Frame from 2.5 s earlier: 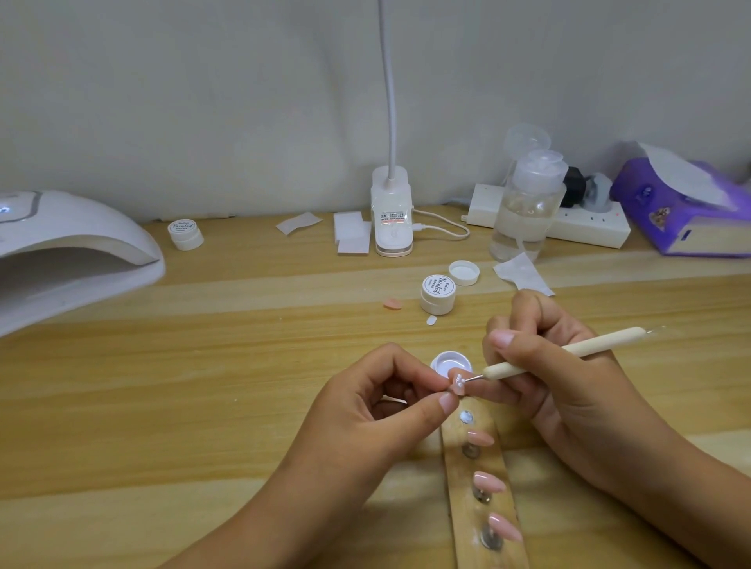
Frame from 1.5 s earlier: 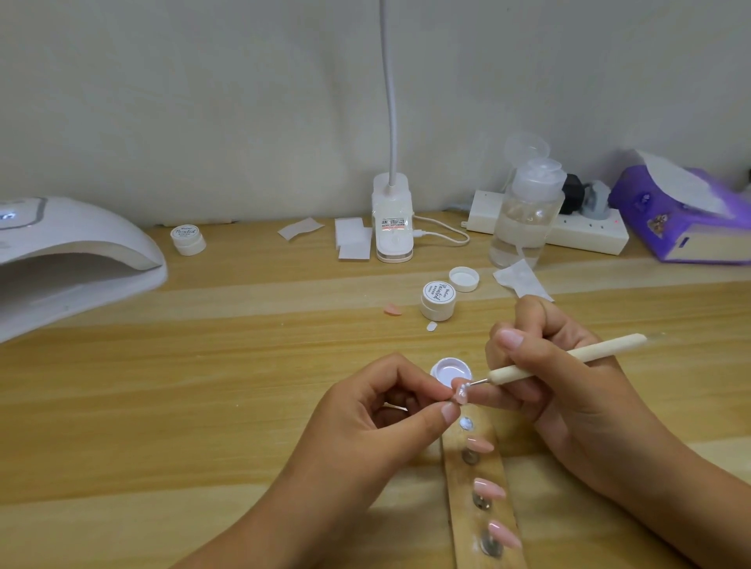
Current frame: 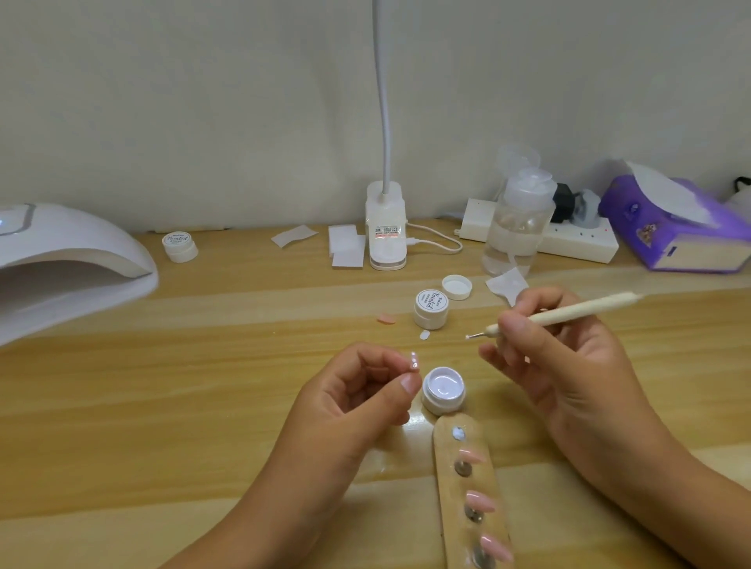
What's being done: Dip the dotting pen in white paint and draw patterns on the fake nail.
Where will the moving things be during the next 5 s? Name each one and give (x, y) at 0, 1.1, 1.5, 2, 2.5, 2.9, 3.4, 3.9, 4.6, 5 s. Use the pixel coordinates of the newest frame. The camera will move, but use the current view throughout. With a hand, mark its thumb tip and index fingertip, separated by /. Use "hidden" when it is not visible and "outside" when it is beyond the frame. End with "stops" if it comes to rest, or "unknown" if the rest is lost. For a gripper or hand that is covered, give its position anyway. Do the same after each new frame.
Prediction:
cream dotting pen: (560, 314) (560, 379) (559, 381) (560, 380) (559, 380) (560, 378) (556, 382) (558, 388) (579, 338) (583, 337)
small pink fake nail on metal stand: (413, 361) (443, 391) (442, 390) (443, 390) (442, 390) (443, 390) (442, 391) (439, 390) (463, 417) (470, 420)
left hand: (424, 387)/(419, 377) (444, 412)/(440, 408) (448, 414)/(442, 408) (443, 412)/(439, 408) (449, 415)/(438, 408) (448, 414)/(439, 409) (442, 414)/(438, 407) (444, 411)/(440, 404) (471, 434)/(455, 430) (457, 428)/(467, 424)
right hand: (492, 331)/(523, 325) (477, 366)/(522, 380) (482, 365)/(521, 383) (484, 363)/(523, 382) (485, 364)/(523, 385) (485, 363)/(524, 382) (482, 366)/(517, 384) (476, 379)/(522, 391) (519, 304)/(557, 336) (522, 286)/(543, 326)

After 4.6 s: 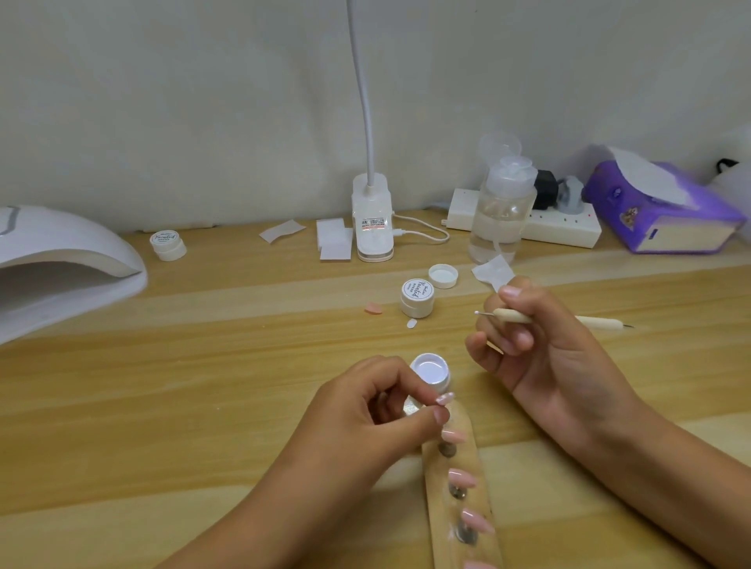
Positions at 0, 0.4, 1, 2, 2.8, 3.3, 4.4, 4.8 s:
cream dotting pen: (555, 319) (558, 318) (505, 293) (476, 317) (560, 336) (546, 345) (540, 343) (535, 346)
pink fake nail on metal stand: (453, 438) (453, 438) (444, 409) (385, 342) (419, 359) (427, 374) (432, 377) (432, 378)
left hand: (454, 416)/(437, 412) (441, 411)/(449, 406) (462, 431)/(446, 429) (392, 361)/(393, 355) (425, 390)/(425, 372) (438, 397)/(437, 385) stops
right hand: (498, 288)/(535, 318) (500, 270)/(521, 308) (467, 301)/(446, 320) (444, 332)/(434, 340) (493, 319)/(519, 330) (466, 325)/(514, 347) (472, 328)/(506, 348) (464, 339)/(505, 353)

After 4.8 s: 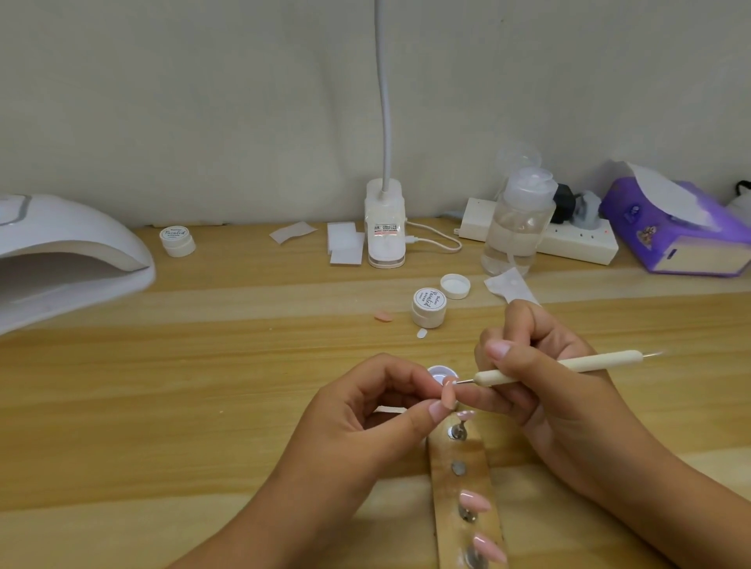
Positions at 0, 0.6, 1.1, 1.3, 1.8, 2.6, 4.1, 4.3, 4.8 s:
cream dotting pen: (559, 367) (557, 367) (557, 367) (556, 367) (556, 368) (555, 367) (494, 313) (482, 318) (474, 325)
pink fake nail on metal stand: (448, 394) (449, 395) (449, 395) (448, 395) (448, 395) (449, 395) (402, 348) stops
left hand: (459, 415)/(450, 403) (455, 413)/(449, 402) (454, 415)/(449, 402) (454, 415)/(449, 402) (454, 414)/(446, 403) (454, 409)/(447, 404) (402, 373)/(407, 348) (403, 370)/(407, 351) (408, 369)/(410, 355)
right hand: (483, 356)/(526, 372) (484, 351)/(524, 370) (474, 356)/(524, 369) (474, 355)/(526, 371) (485, 353)/(522, 370) (485, 353)/(523, 367) (465, 353)/(444, 349) (456, 362)/(439, 362) (444, 364)/(437, 368)

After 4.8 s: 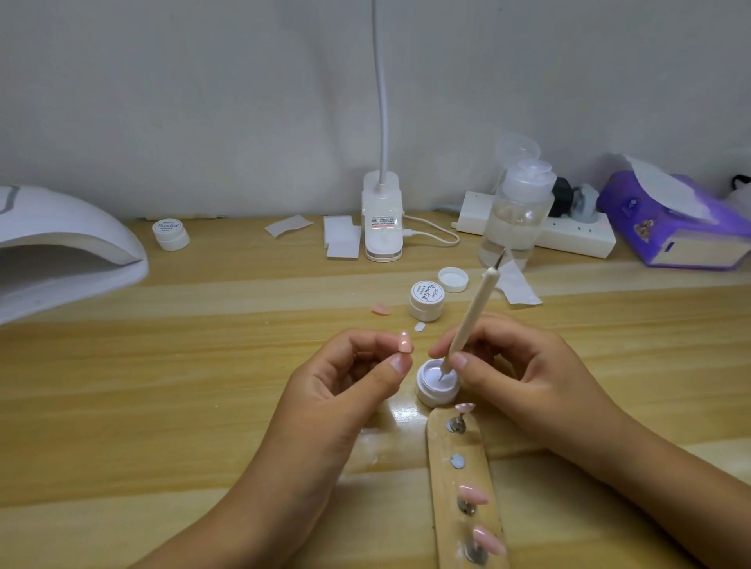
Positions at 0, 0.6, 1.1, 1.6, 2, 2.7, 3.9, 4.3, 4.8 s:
cream dotting pen: (473, 317) (573, 322) (578, 348) (571, 360) (571, 362) stops
pink fake nail on metal stand: (405, 344) (407, 350) (450, 373) (451, 380) stops
left hand: (406, 360)/(408, 347) (422, 386)/(408, 362) (461, 403)/(447, 389) (461, 409)/(451, 397) stops
right hand: (442, 357)/(436, 360) (502, 331)/(517, 322) (502, 321)/(539, 353) (492, 344)/(529, 363) (492, 348)/(528, 366) (488, 346)/(524, 366) stops

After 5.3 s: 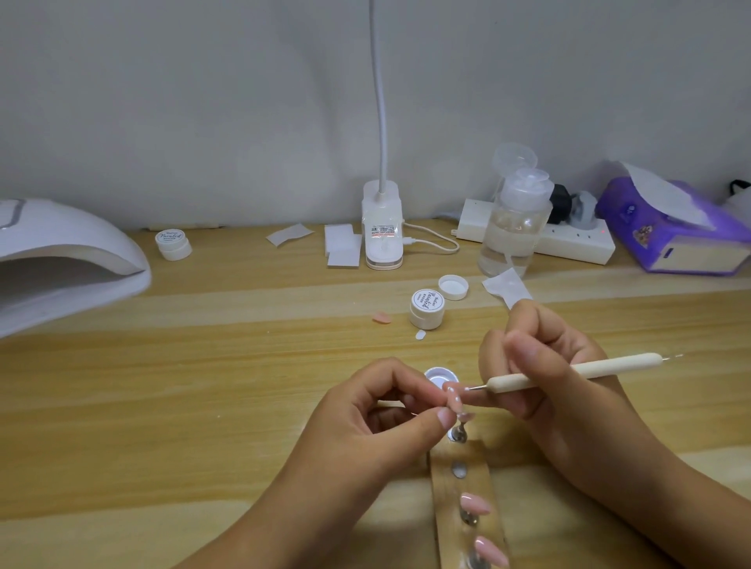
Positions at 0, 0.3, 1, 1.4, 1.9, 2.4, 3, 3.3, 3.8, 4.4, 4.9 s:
cream dotting pen: (573, 372) (570, 320) (526, 319) (509, 311) (490, 326) (482, 330) (531, 299) (590, 350) (570, 368) (568, 374) (566, 375)
pink fake nail on metal stand: (453, 399) (445, 394) (394, 346) (401, 347) (403, 350) (404, 351) (406, 353) (428, 371) (444, 386) stops
left hand: (464, 422)/(455, 417) (451, 416)/(443, 408) (403, 368)/(403, 358) (408, 370)/(411, 357) (414, 376)/(412, 363) (413, 377)/(412, 366) (413, 379)/(413, 366) (436, 396)/(431, 383) (448, 409)/(449, 401) stops
right hand: (502, 348)/(523, 373) (528, 307)/(504, 302) (486, 347)/(460, 344) (475, 337)/(467, 337) (458, 351)/(454, 356) (448, 361)/(450, 367) (500, 314)/(495, 317) (515, 334)/(541, 335) (501, 344)/(529, 373) (488, 353)/(524, 377) (486, 354)/(520, 380)

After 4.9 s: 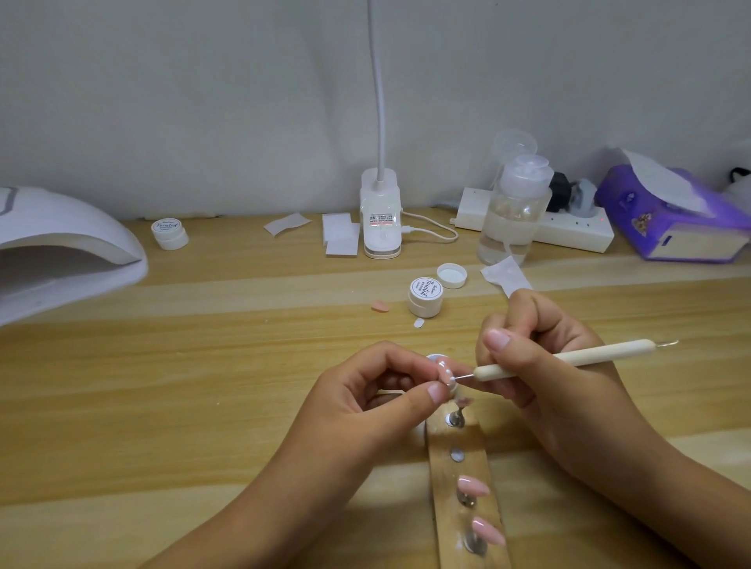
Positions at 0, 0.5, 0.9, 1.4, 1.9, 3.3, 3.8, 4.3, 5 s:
cream dotting pen: (564, 359) (566, 358) (566, 359) (564, 358) (565, 360) (576, 319) (514, 294) (489, 300) (474, 312)
pink fake nail on metal stand: (446, 374) (447, 374) (446, 374) (447, 374) (449, 377) (469, 447) stops
long pink fake nail on metal stand: (472, 487) (472, 487) (472, 487) (472, 487) (472, 487) (472, 487) (473, 474) (403, 348) (398, 346)
left hand: (450, 394)/(451, 384) (453, 395)/(453, 384) (452, 398)/(452, 387) (451, 396)/(451, 386) (449, 396)/(449, 392) (484, 513)/(486, 474) (495, 514)/(492, 483) (412, 380)/(415, 356) (407, 368)/(413, 348)
right hand: (485, 339)/(519, 364) (483, 339)/(522, 360) (486, 341)/(520, 362) (487, 341)/(521, 363) (494, 339)/(530, 368) (514, 281)/(511, 299) (477, 318)/(462, 315) (459, 324)/(445, 328) (446, 335)/(444, 346)

